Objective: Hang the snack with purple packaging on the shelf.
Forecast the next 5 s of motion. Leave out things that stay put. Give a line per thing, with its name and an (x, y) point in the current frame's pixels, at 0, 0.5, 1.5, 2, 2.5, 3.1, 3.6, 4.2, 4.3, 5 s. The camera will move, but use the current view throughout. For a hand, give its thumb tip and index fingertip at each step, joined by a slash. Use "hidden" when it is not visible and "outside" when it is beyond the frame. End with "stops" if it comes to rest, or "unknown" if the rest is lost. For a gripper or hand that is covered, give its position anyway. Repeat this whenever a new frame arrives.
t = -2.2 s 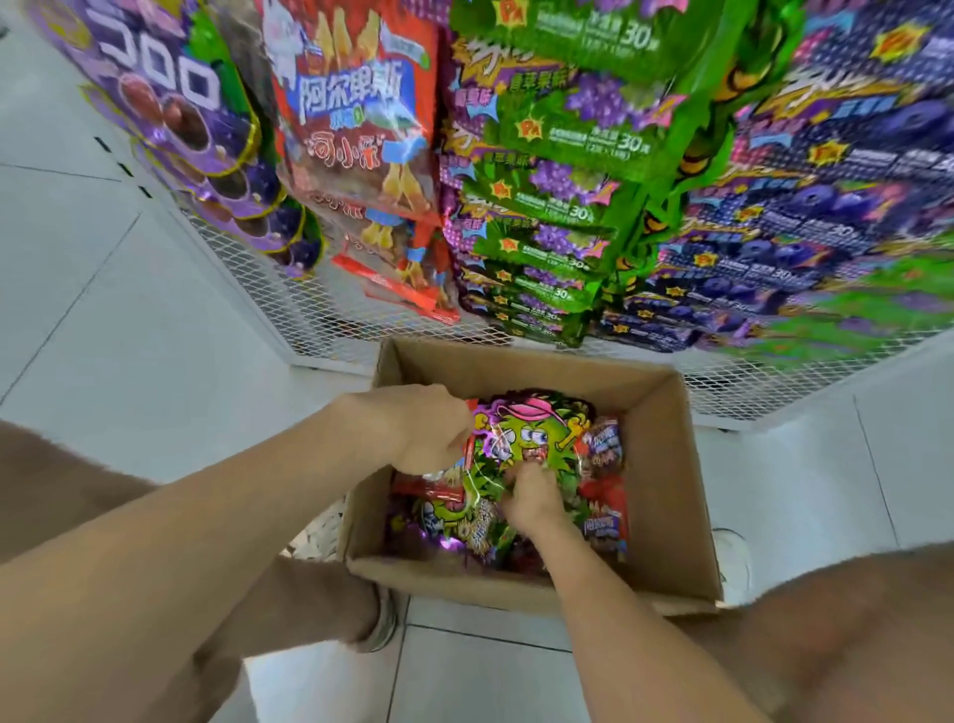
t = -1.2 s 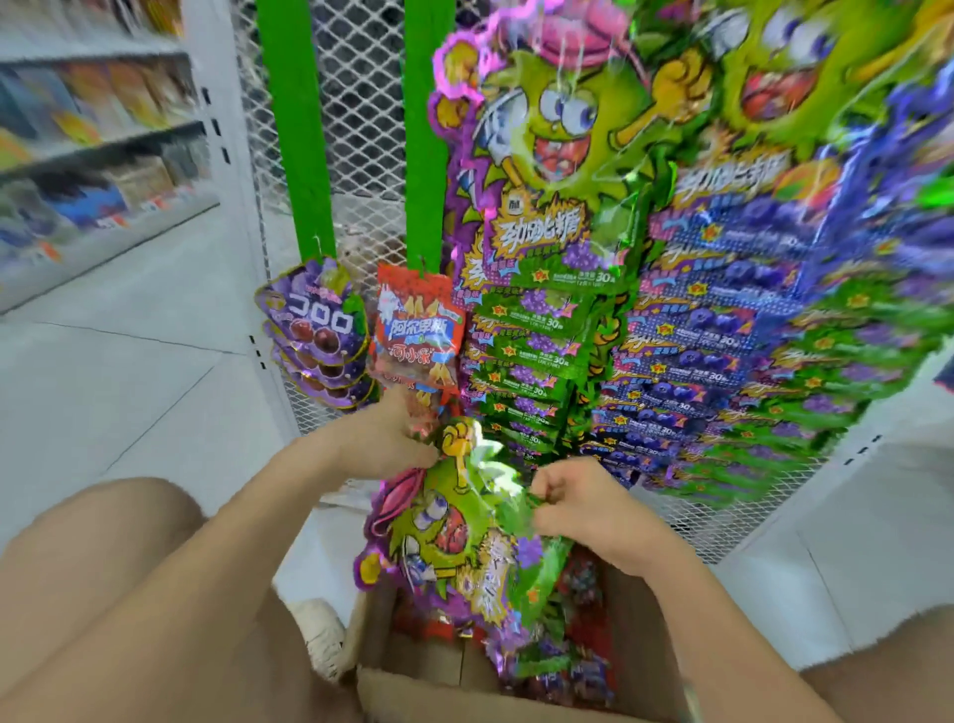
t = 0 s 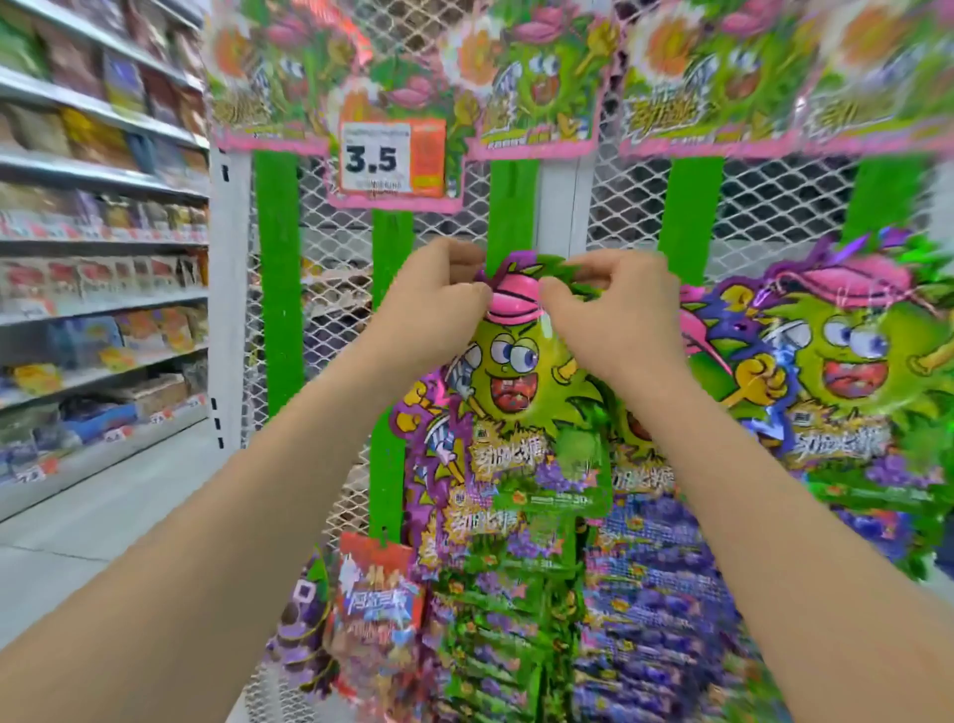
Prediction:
green and purple cartoon candy bag: (529, 388) (540, 381) (553, 397) (542, 386) (544, 374) (488, 423) stops
left hand: (471, 301)/(482, 257) (499, 269)/(501, 274) (484, 245)/(483, 281) (511, 224)/(494, 264) (522, 213)/(491, 263) (472, 300)/(473, 284) outside outside outside outside
right hand: (546, 277)/(550, 281) (537, 243)/(543, 271) (548, 262)/(554, 275) (529, 240)/(539, 249) (533, 223)/(546, 228) (544, 327)/(566, 304) outside outside outside outside

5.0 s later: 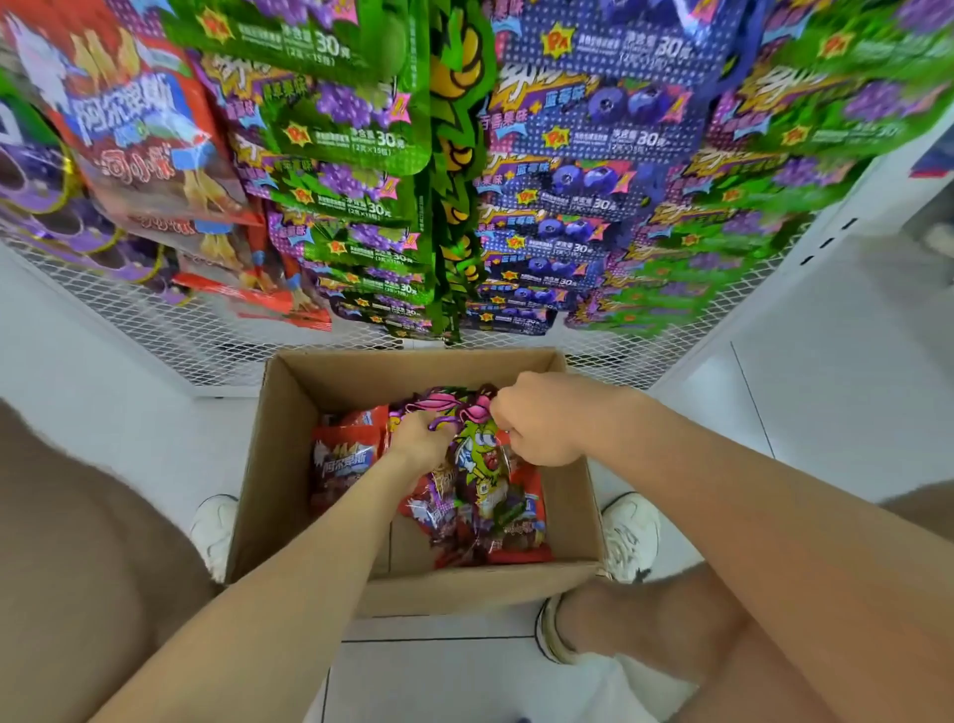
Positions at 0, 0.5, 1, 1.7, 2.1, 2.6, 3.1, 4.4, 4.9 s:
green and purple cartoon candy bag: (474, 455) (441, 431) (312, 241) outside outside outside outside outside outside
left hand: (454, 423)/(444, 422) (398, 337)/(416, 348) outside unknown
right hand: (520, 425)/(530, 432) (507, 381)/(542, 377) outside unknown

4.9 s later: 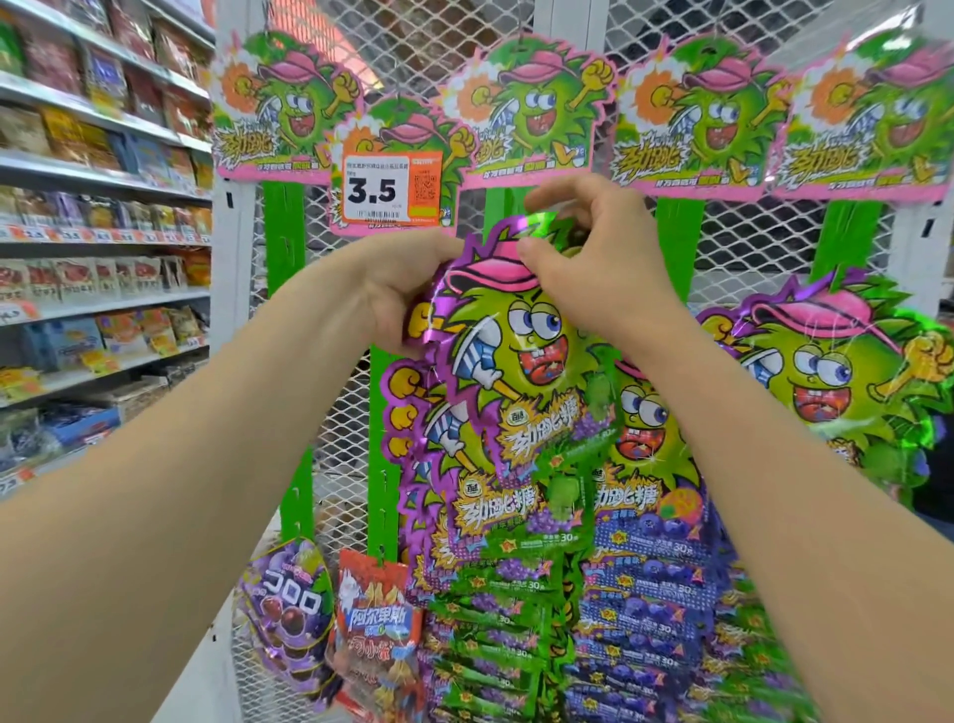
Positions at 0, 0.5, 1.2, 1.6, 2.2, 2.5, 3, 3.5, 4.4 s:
green and purple cartoon candy bag: (534, 355) (538, 377) (484, 407) stops
green and purple cartoon candy bag: outside outside outside outside outside outside outside (455, 694) (510, 299)
left hand: (491, 269)/(485, 292) (481, 266)/(479, 291) (489, 636)/(492, 624) outside outside outside outside (496, 532)/(479, 535) (479, 187)/(481, 170)
right hand: (521, 236)/(527, 203) (518, 264)/(513, 256) outside outside outside outside outside (491, 555)/(485, 554) (532, 177)/(555, 152)

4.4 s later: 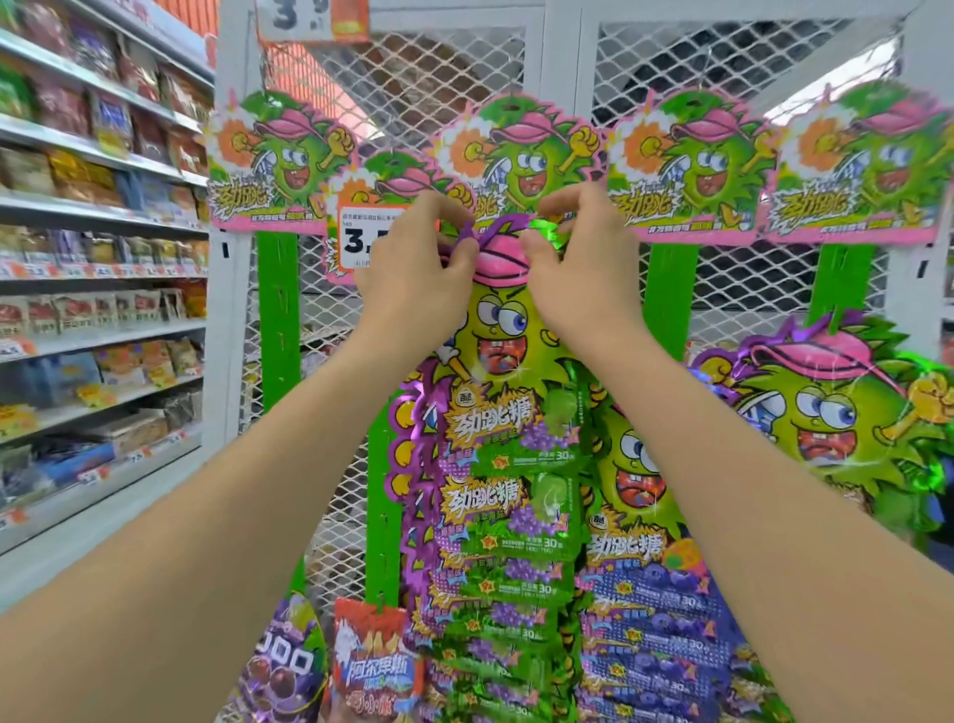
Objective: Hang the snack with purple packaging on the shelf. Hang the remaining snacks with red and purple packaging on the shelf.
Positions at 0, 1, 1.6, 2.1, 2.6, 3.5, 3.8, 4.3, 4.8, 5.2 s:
green and purple cartoon candy bag: (507, 346) (508, 395) (541, 344) (538, 345) (542, 344) (538, 352) (533, 361) (511, 378) stops
left hand: (472, 237)/(474, 221) (477, 288)/(484, 283) unknown
right hand: (525, 227)/(548, 202) (523, 283)/(541, 263) (536, 224)/(550, 187) (541, 223)/(555, 201) (541, 216)/(556, 194) (532, 225)/(541, 203) (530, 238)/(537, 216) (518, 274)/(539, 253) outside outside

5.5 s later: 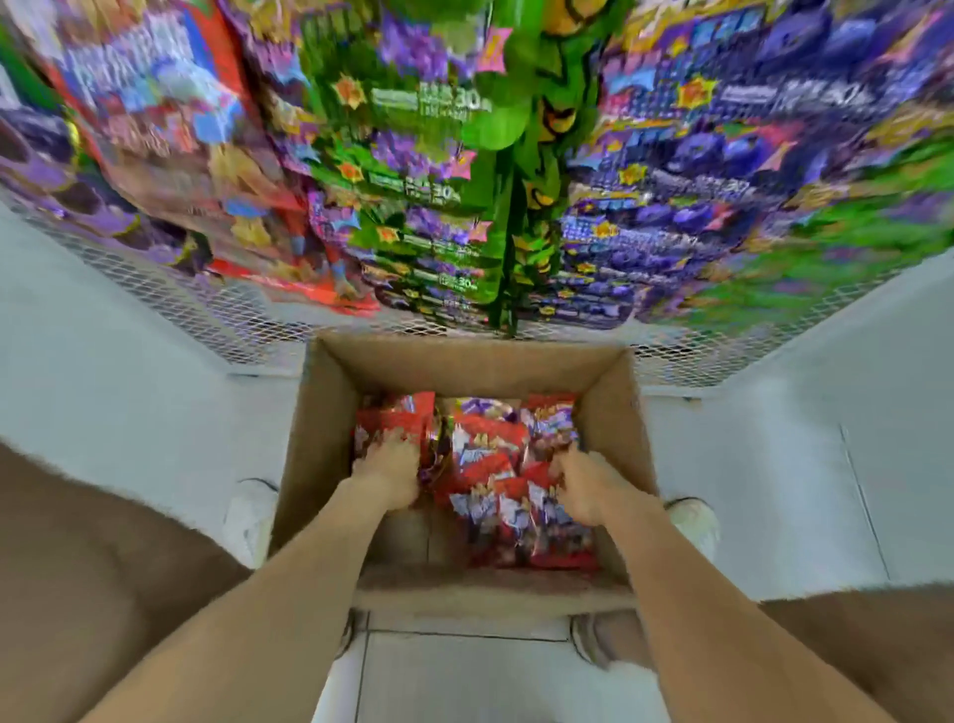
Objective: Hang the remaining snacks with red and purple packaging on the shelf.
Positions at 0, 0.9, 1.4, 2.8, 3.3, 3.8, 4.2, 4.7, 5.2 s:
red cola gummy packet: (555, 525) (505, 520) (518, 497) (465, 431) (294, 283) (259, 81) (147, 52) (184, 44) (218, 46)
red cola gummy packet: (395, 429) (401, 431) (388, 501) (345, 441) stops
left hand: (409, 478)/(407, 445) (400, 491)/(415, 476) (418, 471)/(424, 466) (429, 405)/(449, 402) outside outside unknown
right hand: (567, 490)/(563, 485) (527, 532)/(528, 506) (497, 479)/(523, 471) (495, 422)/(423, 367) (168, 244)/(189, 228) outside unknown

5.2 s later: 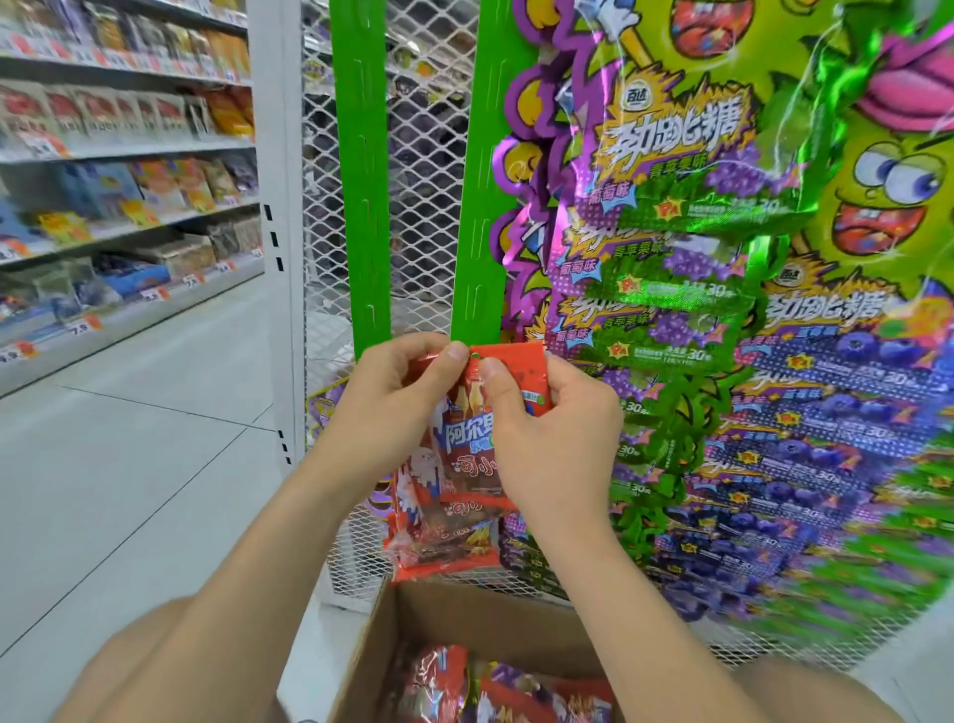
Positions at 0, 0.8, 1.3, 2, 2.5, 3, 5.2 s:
red cola gummy packet: (484, 425) (466, 389) stops
red cola gummy packet: outside outside outside (527, 718) (489, 472) (498, 354) (445, 376)
left hand: (462, 340)/(476, 364) (504, 579)/(516, 574) unknown
right hand: (493, 353)/(502, 389) (521, 660)/(518, 651) unknown

